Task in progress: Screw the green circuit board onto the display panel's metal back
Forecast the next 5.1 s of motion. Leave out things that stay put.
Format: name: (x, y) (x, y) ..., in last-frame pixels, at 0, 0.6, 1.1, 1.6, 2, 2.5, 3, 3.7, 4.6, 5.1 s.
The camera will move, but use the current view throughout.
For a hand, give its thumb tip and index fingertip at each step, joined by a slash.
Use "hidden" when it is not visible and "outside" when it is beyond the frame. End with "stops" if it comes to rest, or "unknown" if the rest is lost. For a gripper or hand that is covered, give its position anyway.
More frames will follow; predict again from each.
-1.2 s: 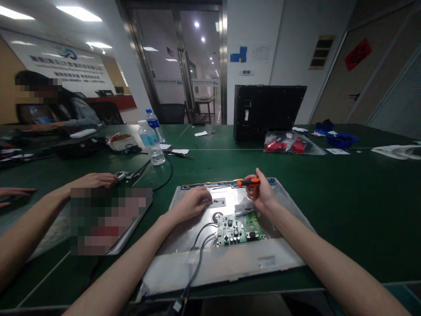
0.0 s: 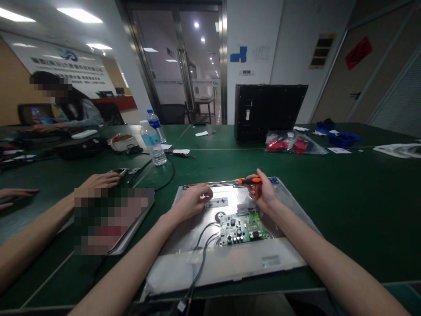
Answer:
orange and black screwdriver: (243, 182) (242, 184) (243, 183) (241, 182) (246, 174) (245, 175) (237, 181) (241, 185) (238, 188) (238, 189)
left hand: (206, 198)/(210, 200) (210, 199)/(210, 200) (215, 198)/(211, 201) (214, 201)/(209, 203) (214, 201)/(211, 204) (218, 205)/(216, 206) (223, 213)/(221, 215) (223, 218)/(222, 216) (219, 219)/(224, 216) (219, 220)/(224, 217)
right hand: (255, 167)/(250, 179) (253, 167)/(248, 180) (253, 167)/(248, 180) (254, 166)/(246, 178) (246, 174)/(248, 173) (243, 178)/(245, 176) (238, 180)/(241, 180) (246, 167)/(245, 179) (238, 170)/(240, 182) (237, 172)/(241, 184)

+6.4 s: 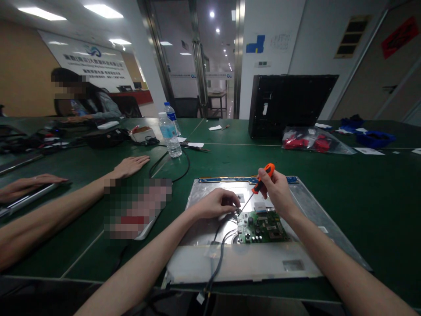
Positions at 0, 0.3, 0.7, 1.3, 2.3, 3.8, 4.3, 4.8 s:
orange and black screwdriver: (259, 184) (259, 185) (258, 185) (259, 185) (247, 185) stops
right hand: (258, 168)/(260, 181) (260, 167)/(261, 179) (258, 169)/(259, 180) (258, 169)/(261, 181) (236, 183)/(247, 188) (235, 185)/(245, 188) (236, 187)/(244, 189) (239, 186)/(240, 170)

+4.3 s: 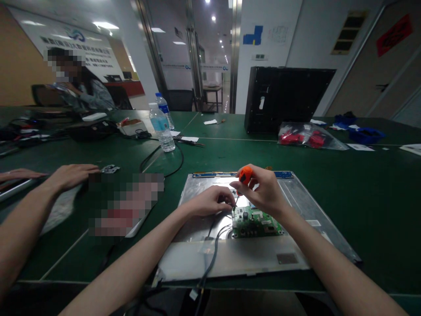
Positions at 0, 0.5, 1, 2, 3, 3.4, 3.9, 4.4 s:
right hand: (231, 183)/(239, 184) (233, 181)/(235, 164) stops

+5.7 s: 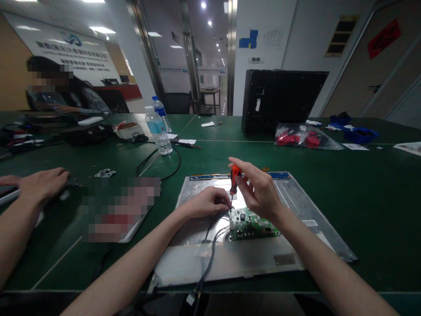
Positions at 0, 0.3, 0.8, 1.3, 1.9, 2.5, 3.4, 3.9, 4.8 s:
right hand: (237, 179)/(227, 162) (233, 180)/(228, 166) (234, 181)/(227, 161) (231, 183)/(228, 165) (233, 182)/(229, 161) (235, 179)/(229, 161) (232, 182)/(229, 165) (238, 182)/(232, 164) (232, 186)/(230, 169)

